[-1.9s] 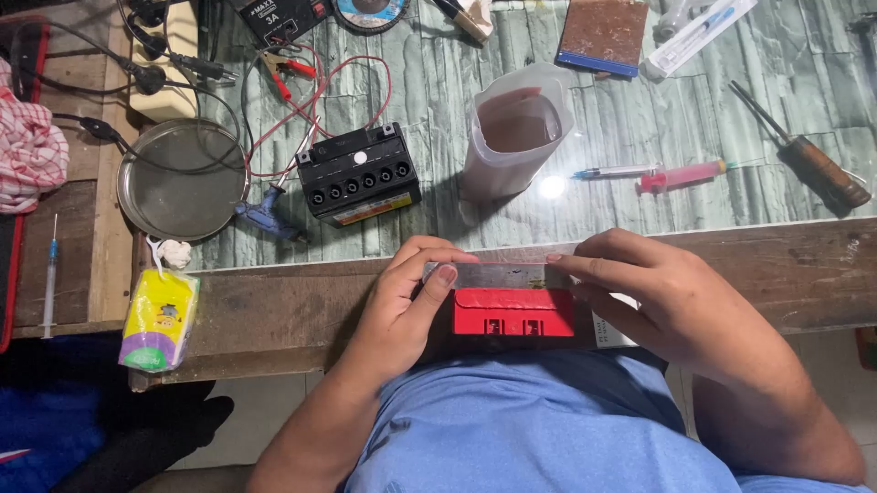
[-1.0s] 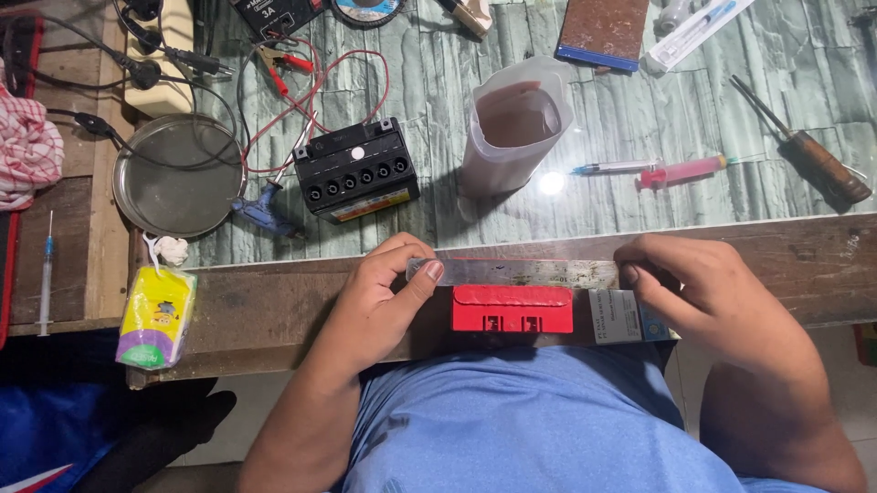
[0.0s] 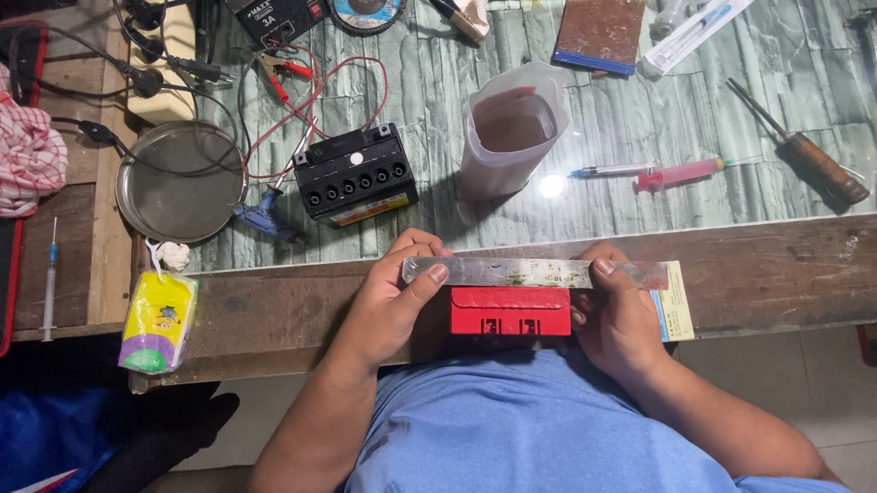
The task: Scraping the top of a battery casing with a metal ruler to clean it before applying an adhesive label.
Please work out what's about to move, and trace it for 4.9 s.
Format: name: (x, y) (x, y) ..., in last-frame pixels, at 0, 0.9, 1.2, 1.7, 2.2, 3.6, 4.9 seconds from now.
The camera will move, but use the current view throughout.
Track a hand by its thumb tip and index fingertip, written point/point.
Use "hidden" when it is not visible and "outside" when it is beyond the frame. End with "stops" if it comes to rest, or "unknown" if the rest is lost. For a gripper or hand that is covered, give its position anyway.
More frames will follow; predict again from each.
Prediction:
metal ruler: (536, 273) (537, 276) (539, 277) (540, 278) (538, 276) (540, 277) (537, 321)
left hand: (444, 262)/(429, 289) (443, 254)/(462, 278) (448, 255)/(463, 282) (448, 264)/(455, 302) (444, 254)/(472, 265) (441, 258)/(463, 250) (445, 296)/(437, 338)
right hand: (597, 262)/(580, 271) (597, 269)/(587, 294) (589, 263)/(589, 295) (597, 268)/(590, 300) (583, 263)/(603, 306) (579, 254)/(590, 298) (582, 305)/(574, 321)

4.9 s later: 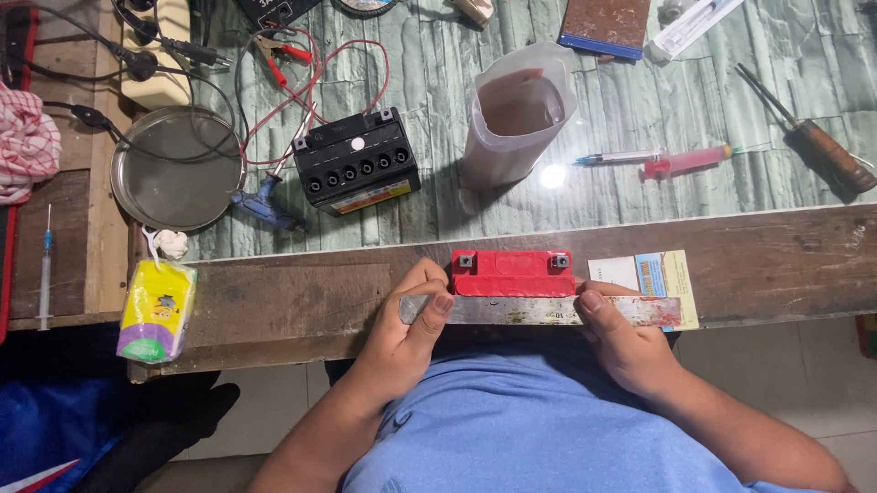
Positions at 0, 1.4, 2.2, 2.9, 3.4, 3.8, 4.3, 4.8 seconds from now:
left hand: (447, 286)/(439, 328) (466, 330)/(439, 362) (476, 334)/(458, 360) (439, 289)/(421, 341) (445, 284)/(434, 327) (449, 293)/(435, 337) (450, 287)/(439, 331) (452, 286)/(447, 326)
right hand: (585, 296)/(577, 312) (591, 289)/(613, 319) (603, 289)/(615, 321) (561, 294)/(551, 311) (573, 306)/(564, 308) (578, 304)/(575, 327) (581, 301)/(580, 319) (583, 299)/(579, 311)

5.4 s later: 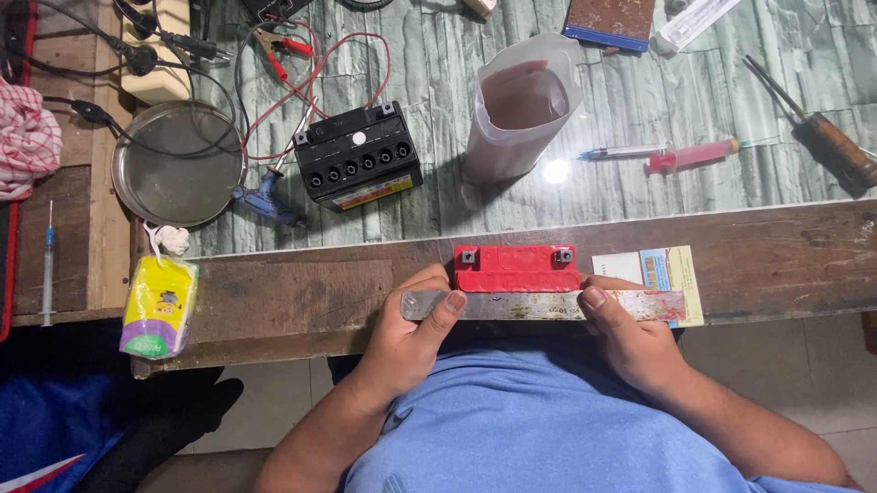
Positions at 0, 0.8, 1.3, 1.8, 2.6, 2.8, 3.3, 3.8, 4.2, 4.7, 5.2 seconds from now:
metal ruler: (543, 305) (543, 305) (544, 307) (544, 307) (543, 256) stops
left hand: (458, 292)/(449, 329) (469, 291)/(454, 328) (468, 293)/(454, 328) (468, 296)/(452, 329) (458, 253)/(438, 283) (451, 249)/(431, 281) (459, 250)/(440, 283) (459, 249)/(440, 284) (460, 252)/(442, 282) (459, 247)/(459, 243) (457, 279)/(423, 264)
right hand: (587, 293)/(582, 307) (587, 290)/(589, 330) (588, 288)/(595, 329) (586, 288)/(597, 327) (595, 237)/(596, 275) (581, 240)/(591, 276) (590, 242)/(598, 274) (596, 245)/(595, 277) (593, 247)/(593, 278) (591, 244)/(580, 235) (599, 278)/(607, 256)

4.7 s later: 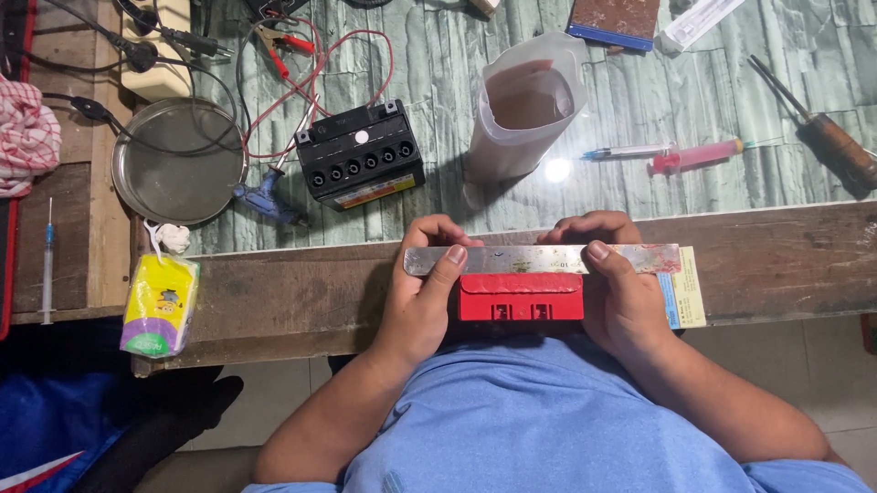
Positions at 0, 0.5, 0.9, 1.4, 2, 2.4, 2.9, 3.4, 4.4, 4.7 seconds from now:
metal ruler: (543, 259) (544, 259) (546, 260) (547, 261) (546, 260) (546, 260) (547, 261) (546, 262) (540, 305) (540, 307)
left hand: (460, 247)/(460, 243) (458, 279)/(424, 264) (449, 284)/(462, 249) (444, 324)/(458, 242) (504, 335)/(440, 269) (511, 338)/(439, 270) (517, 339)/(438, 272) (510, 338)/(438, 272) (470, 318)/(434, 315) (460, 314)/(434, 314)
right hand: (592, 244)/(582, 236) (600, 279)/(608, 256) (614, 275)/(613, 261) (565, 319)/(583, 251) (524, 333)/(601, 274) (525, 333)/(603, 276) (527, 338)/(605, 278) (525, 334)/(603, 279) (586, 319)/(626, 315) (583, 326)/(626, 319)

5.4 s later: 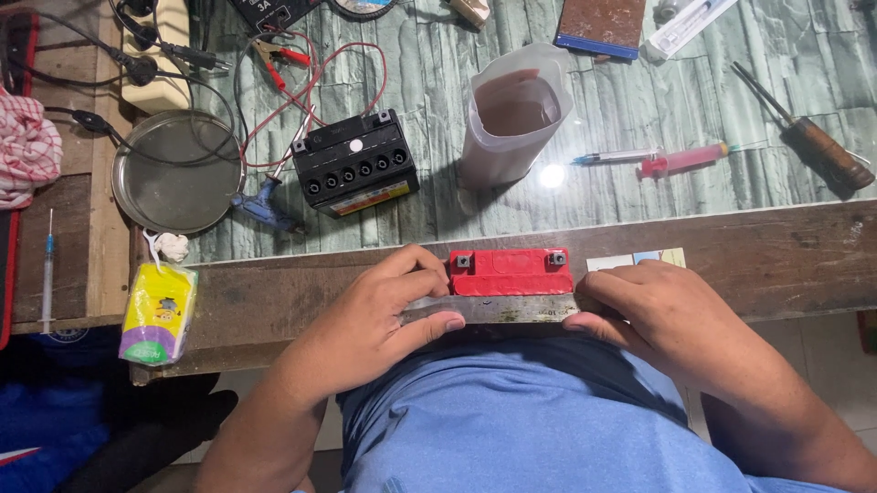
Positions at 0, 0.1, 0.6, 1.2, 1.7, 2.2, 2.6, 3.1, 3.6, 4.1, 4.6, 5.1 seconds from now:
metal ruler: (532, 308) (532, 308) (531, 308) (530, 311) (560, 258) (537, 258) stops
left hand: (458, 317)/(445, 311) (459, 316)/(444, 312) (458, 317)/(435, 315) (457, 328)/(436, 318) (484, 334)/(474, 262) (454, 286)/(447, 227) (462, 309)/(444, 247) (494, 337)/(431, 267) (486, 308)/(428, 266) (497, 303)/(436, 277) (501, 307)/(436, 277) (493, 301)/(435, 274)
right hand: (568, 324)/(598, 314) (569, 322)/(600, 317) (568, 324)/(608, 318) (573, 325)/(611, 316) (622, 281)/(634, 286) (594, 279)/(583, 244) (590, 283)/(580, 249) (566, 306)/(592, 267) (547, 305)/(589, 276) stops

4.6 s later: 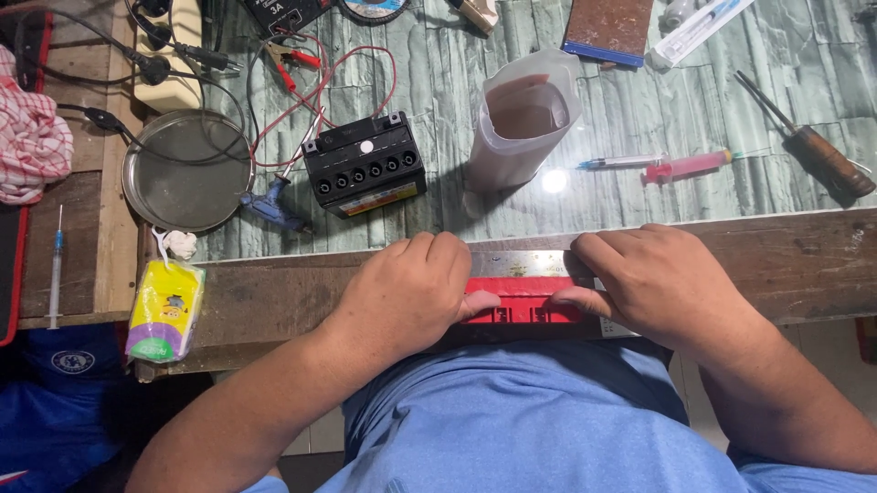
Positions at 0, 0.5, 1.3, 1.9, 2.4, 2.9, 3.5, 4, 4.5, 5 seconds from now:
metal ruler: (539, 263) (540, 262) (541, 263) (541, 262) (541, 262) (540, 263) (540, 276) (535, 310) stops
left hand: (508, 305)/(444, 275) (501, 299)/(443, 272) (522, 342)/(444, 267) (510, 339)/(445, 272) (499, 337)/(444, 272) (498, 331)/(446, 273) (521, 359)/(440, 283) (502, 351)/(436, 314) (482, 321)/(430, 299) (471, 304)/(443, 248)
right hand: (557, 299)/(599, 272) (554, 301)/(593, 273) (531, 325)/(601, 275) (529, 344)/(602, 273) (531, 342)/(604, 275) (531, 343)/(604, 277) (543, 349)/(615, 285) (551, 345)/(610, 319) (558, 328)/(601, 307) (607, 328)/(606, 251)

